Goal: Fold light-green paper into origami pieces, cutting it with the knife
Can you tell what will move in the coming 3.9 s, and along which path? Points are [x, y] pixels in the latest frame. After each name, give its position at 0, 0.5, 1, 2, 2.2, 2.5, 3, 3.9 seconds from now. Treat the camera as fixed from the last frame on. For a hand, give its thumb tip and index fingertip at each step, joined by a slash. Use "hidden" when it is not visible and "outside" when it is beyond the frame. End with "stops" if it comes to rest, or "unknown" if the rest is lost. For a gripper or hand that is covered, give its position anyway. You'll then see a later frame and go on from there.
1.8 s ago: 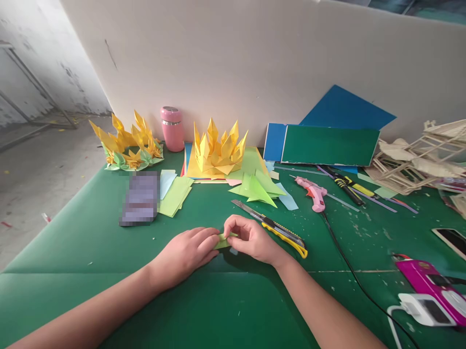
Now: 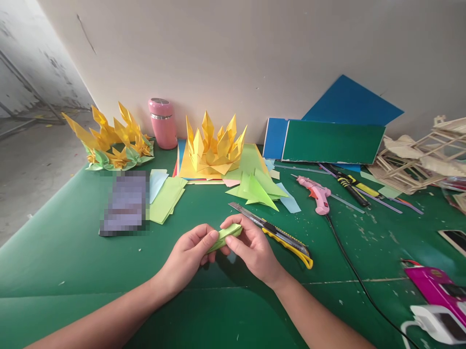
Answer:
left hand: [225, 229]/[218, 249] [223, 229]/[216, 244] [224, 233]/[214, 247] [219, 230]/[215, 238] [219, 230]/[216, 237] [222, 232]/[224, 231] stops
right hand: [225, 238]/[224, 231] [223, 235]/[222, 231] [224, 235]/[222, 235] [226, 235]/[228, 235] [227, 235]/[224, 238] [227, 234]/[225, 240] [226, 235]/[223, 244] [231, 235]/[224, 235]

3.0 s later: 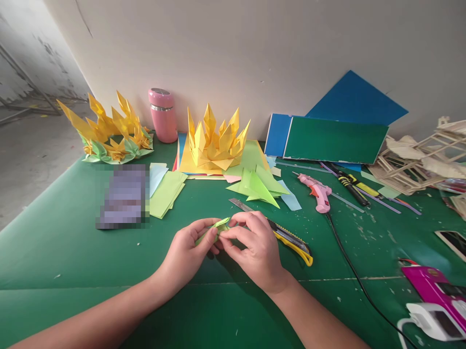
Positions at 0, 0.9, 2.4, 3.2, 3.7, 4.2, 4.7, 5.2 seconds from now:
left hand: [225, 228]/[224, 226] [225, 230]/[226, 226] [223, 223]/[220, 230] [223, 230]/[221, 230] [221, 236]/[217, 234] [226, 232]/[220, 228] [226, 233]/[218, 238] [229, 231]/[223, 230]
right hand: [226, 231]/[223, 240] [232, 231]/[224, 230] [227, 243]/[225, 229] [225, 232]/[220, 235] [224, 233]/[219, 237] [227, 231]/[219, 233] [226, 232]/[221, 236] [225, 234]/[231, 238]

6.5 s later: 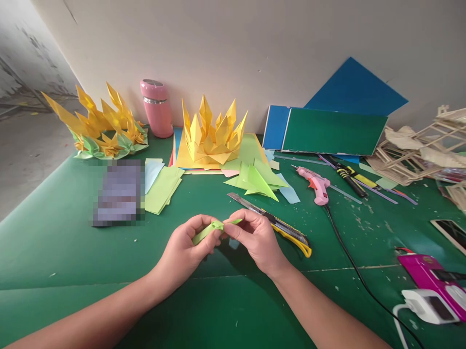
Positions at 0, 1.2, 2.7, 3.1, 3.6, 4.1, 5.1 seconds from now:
left hand: [225, 231]/[219, 232] [223, 237]/[221, 234] [219, 229]/[201, 216] [220, 225]/[201, 218] [216, 221]/[195, 214] [218, 223]/[199, 212] [218, 227]/[193, 221]
right hand: [221, 227]/[227, 229] [222, 241]/[213, 231] [219, 226]/[223, 223] [219, 230]/[228, 223] [212, 233]/[217, 239] [210, 234]/[220, 240] [208, 238]/[220, 244]

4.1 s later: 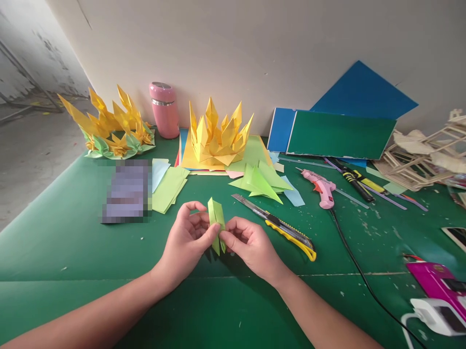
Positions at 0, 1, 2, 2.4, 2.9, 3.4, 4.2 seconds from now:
left hand: [224, 223]/[205, 212] [223, 227]/[199, 221] [223, 228]/[207, 221] [226, 229]/[215, 225] [225, 223]/[219, 223] [224, 220]/[217, 231] [225, 227]/[221, 234]
right hand: [216, 234]/[225, 240] [214, 238]/[225, 244] [225, 237]/[229, 221] [225, 226]/[234, 218] [227, 225]/[229, 218] [227, 226]/[225, 225] [226, 229]/[225, 228]

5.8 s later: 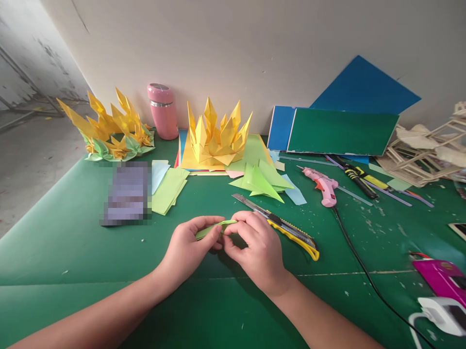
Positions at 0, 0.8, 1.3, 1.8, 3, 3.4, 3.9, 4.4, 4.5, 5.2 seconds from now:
left hand: [227, 226]/[224, 223] [225, 222]/[222, 217] [225, 223]/[223, 215] [223, 217]/[223, 215] [225, 225]/[220, 220] [226, 227]/[222, 225] [227, 231]/[222, 224] [232, 235]/[225, 227] [230, 231]/[222, 225] [229, 235]/[218, 229]
right hand: [230, 229]/[227, 238] [233, 228]/[224, 224] [230, 235]/[221, 227] [226, 242]/[222, 228] [228, 228]/[222, 226] [228, 227]/[227, 228] [229, 228]/[228, 228] [232, 224]/[238, 231] [229, 225]/[230, 227] [229, 239]/[223, 222]

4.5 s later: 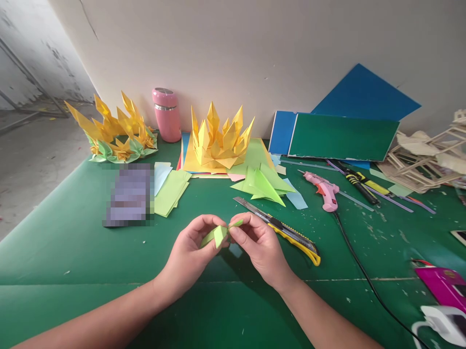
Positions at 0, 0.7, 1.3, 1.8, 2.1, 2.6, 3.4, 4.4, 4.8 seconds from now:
left hand: [232, 234]/[224, 228] [230, 238]/[220, 232] [232, 236]/[218, 223] [227, 230]/[209, 210] [228, 231]/[212, 211] [232, 233]/[217, 218] [228, 230]/[216, 216] [229, 230]/[224, 222] [230, 229]/[224, 225]
right hand: [231, 228]/[232, 230] [231, 242]/[225, 225] [237, 235]/[234, 242] [229, 229]/[234, 228] [227, 233]/[238, 225] [224, 237]/[238, 234] [229, 229]/[226, 228] [228, 228]/[227, 213] [224, 232]/[232, 222]

